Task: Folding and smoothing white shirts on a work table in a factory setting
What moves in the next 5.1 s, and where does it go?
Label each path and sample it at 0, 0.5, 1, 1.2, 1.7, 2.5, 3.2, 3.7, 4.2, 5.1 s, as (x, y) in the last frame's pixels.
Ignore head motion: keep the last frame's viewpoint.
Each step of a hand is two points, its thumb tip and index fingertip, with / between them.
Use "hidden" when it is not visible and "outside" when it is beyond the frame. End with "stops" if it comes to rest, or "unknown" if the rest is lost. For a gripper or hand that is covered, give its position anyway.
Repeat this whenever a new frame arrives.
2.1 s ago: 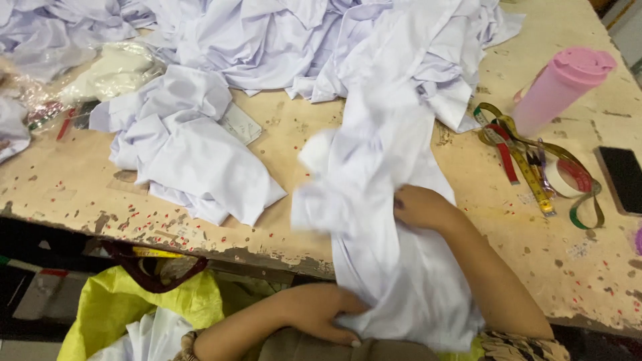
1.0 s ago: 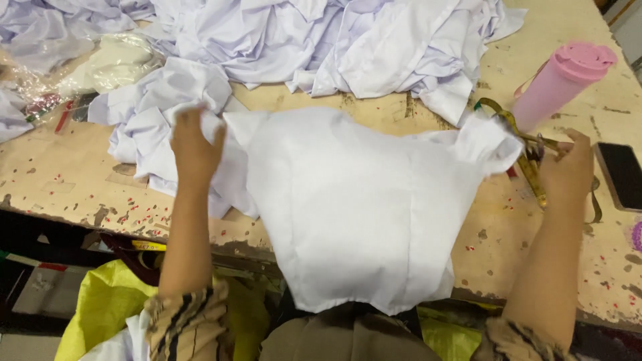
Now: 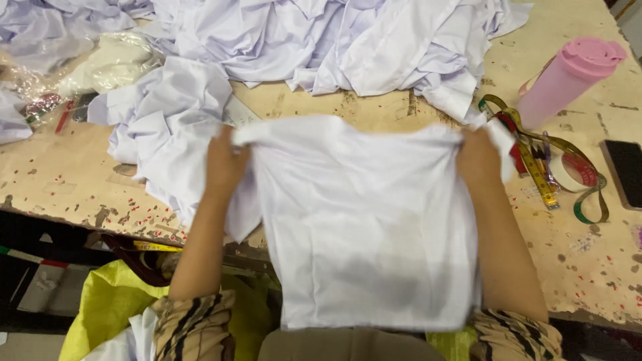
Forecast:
white shirt: (363, 216) (365, 207) (388, 217) (403, 211) (402, 201) (387, 210) (401, 219) (406, 217) (410, 214) (415, 218)
left hand: (244, 148)/(235, 128) (245, 191)/(228, 184) (337, 244)/(336, 191) (332, 253)/(325, 210) (270, 188)/(277, 193) (303, 204)/(299, 194) (313, 154)/(309, 142) (302, 209)/(305, 202) (345, 221)/(341, 220) (349, 252)/(348, 223)
right hand: (463, 146)/(462, 132) (369, 246)/(356, 211) (442, 188)/(451, 165) (484, 186)/(507, 160) (486, 188)/(490, 167) (447, 198)/(443, 185) (348, 245)/(351, 243) (371, 216)/(369, 212) (366, 229)/(371, 226) (351, 238)/(352, 236)

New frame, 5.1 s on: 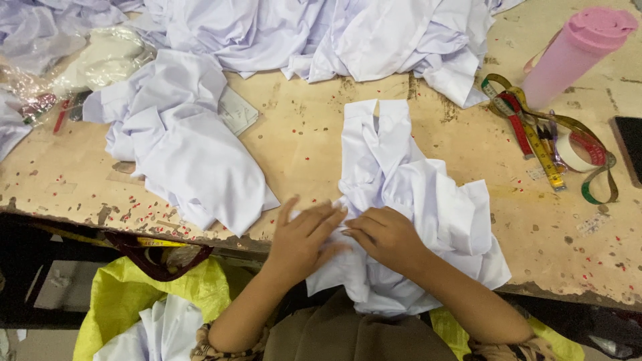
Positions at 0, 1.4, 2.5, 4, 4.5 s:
white shirt: (411, 206) (363, 206) stops
left hand: (345, 241)/(343, 213) (287, 167)/(288, 163) (287, 167)/(289, 162) (280, 180)/(283, 177) (274, 172)/(277, 168)
right hand: (347, 227)/(348, 225) (470, 183)/(486, 186) (435, 150)/(438, 140) (429, 131)/(445, 119) (435, 124)/(443, 114)

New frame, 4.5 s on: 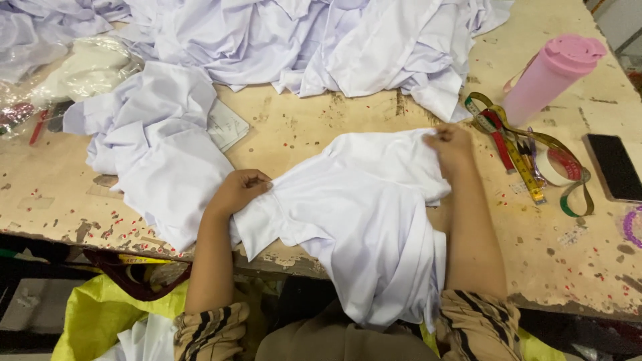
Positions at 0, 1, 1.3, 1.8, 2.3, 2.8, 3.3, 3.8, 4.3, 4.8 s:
white shirt: (361, 219) (369, 228) (370, 228) (366, 219) (353, 211) (358, 213) (357, 219) (342, 221) (367, 210) (395, 216)
left hand: (268, 185)/(271, 181) (318, 154)/(312, 148) (322, 154)/(318, 150) (309, 147)/(309, 141) (306, 149)/(306, 140) (305, 146)/(307, 139) (301, 146)/(303, 140) (302, 149)/(305, 141) (308, 146)/(312, 139) (346, 219)/(338, 187)
right hand: (425, 138)/(433, 128) (435, 149)/(441, 144) (397, 168)/(398, 144) (410, 154)/(427, 122) (333, 264)/(331, 261) (403, 138)/(412, 120) (406, 180)/(415, 166) (314, 308)/(297, 306) (415, 144)/(453, 111) (452, 209)/(467, 176)

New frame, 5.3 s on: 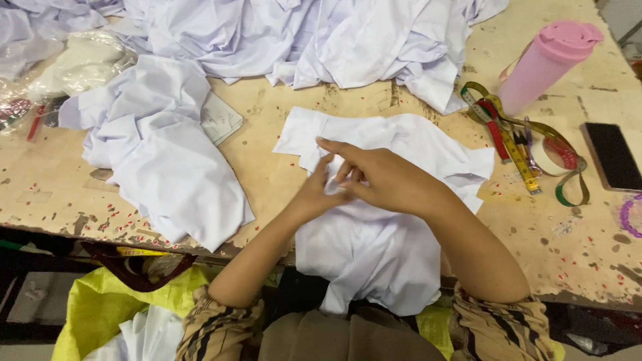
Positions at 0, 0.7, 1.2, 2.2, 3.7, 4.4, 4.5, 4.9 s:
white shirt: (381, 216) (376, 215) (366, 213) (346, 208) (338, 210) (363, 192) (354, 172) (360, 179)
left hand: (345, 194)/(334, 155) (333, 205)/(326, 202) (306, 200)/(311, 199) (239, 170)/(226, 160) (362, 187)/(366, 173) (260, 153)/(262, 138) (252, 130)/(255, 110) (250, 195)/(251, 197)
right hand: (355, 185)/(330, 141) (328, 181)/(319, 175) (318, 172)/(316, 166) (338, 194)/(331, 179) (427, 207)/(442, 185) (434, 169)/(431, 163) (434, 142)/(436, 129) (446, 219)/(435, 210)

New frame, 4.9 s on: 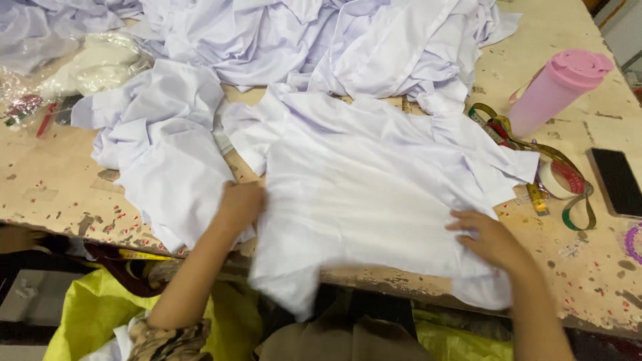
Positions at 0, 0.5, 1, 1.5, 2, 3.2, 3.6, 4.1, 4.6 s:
white shirt: (373, 191) (374, 197) (368, 181) (348, 205) (353, 206) (139, 151) (133, 143) stops
white shirt: (396, 55) (396, 55) (396, 55) (396, 55) (396, 55) (396, 55) (395, 44) (381, 58) (321, 176)
left hand: (261, 201)/(262, 202) (288, 177)/(284, 168) (306, 146)/(286, 142) (333, 175)/(313, 169) (313, 141)/(277, 136) (133, 169)/(75, 146) (337, 241)/(338, 224) (340, 240)/(339, 225) (334, 238)/(333, 228)
right hand: (460, 237)/(448, 226) (459, 200)/(462, 174) (431, 151)/(454, 141) (388, 177)/(386, 159) (369, 179)/(377, 169) (376, 187)/(369, 176) (401, 110)/(406, 104) (384, 96)/(380, 100) (359, 164)/(363, 131)

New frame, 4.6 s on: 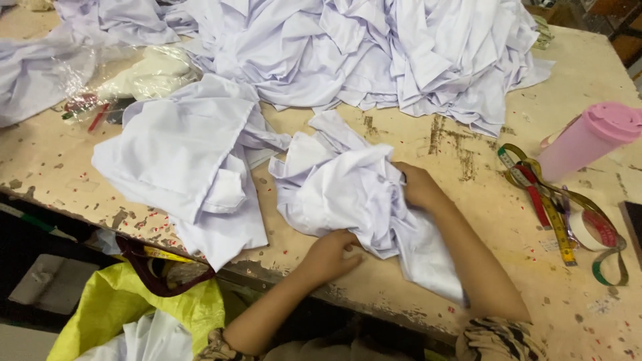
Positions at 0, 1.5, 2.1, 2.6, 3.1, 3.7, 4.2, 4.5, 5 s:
white shirt: (356, 196) (388, 298) (380, 301) (455, 284) (382, 291) (381, 280) (380, 248) (383, 248) (383, 269)
left hand: (361, 258)/(360, 249) (288, 221)/(291, 194) (309, 244)/(310, 226) (326, 206)/(317, 201) (329, 220)/(328, 201) (328, 248)/(324, 220) (342, 196)/(339, 175) (316, 172)/(301, 165) (351, 190)/(349, 171)
right hand: (391, 188)/(397, 157) (511, 267)/(510, 249) (472, 279)/(477, 265) (606, 280)/outside (450, 243)/(465, 217) (447, 273)/(447, 243) (450, 212)/(454, 194) (472, 204)/(492, 199) (436, 205)/(446, 200)

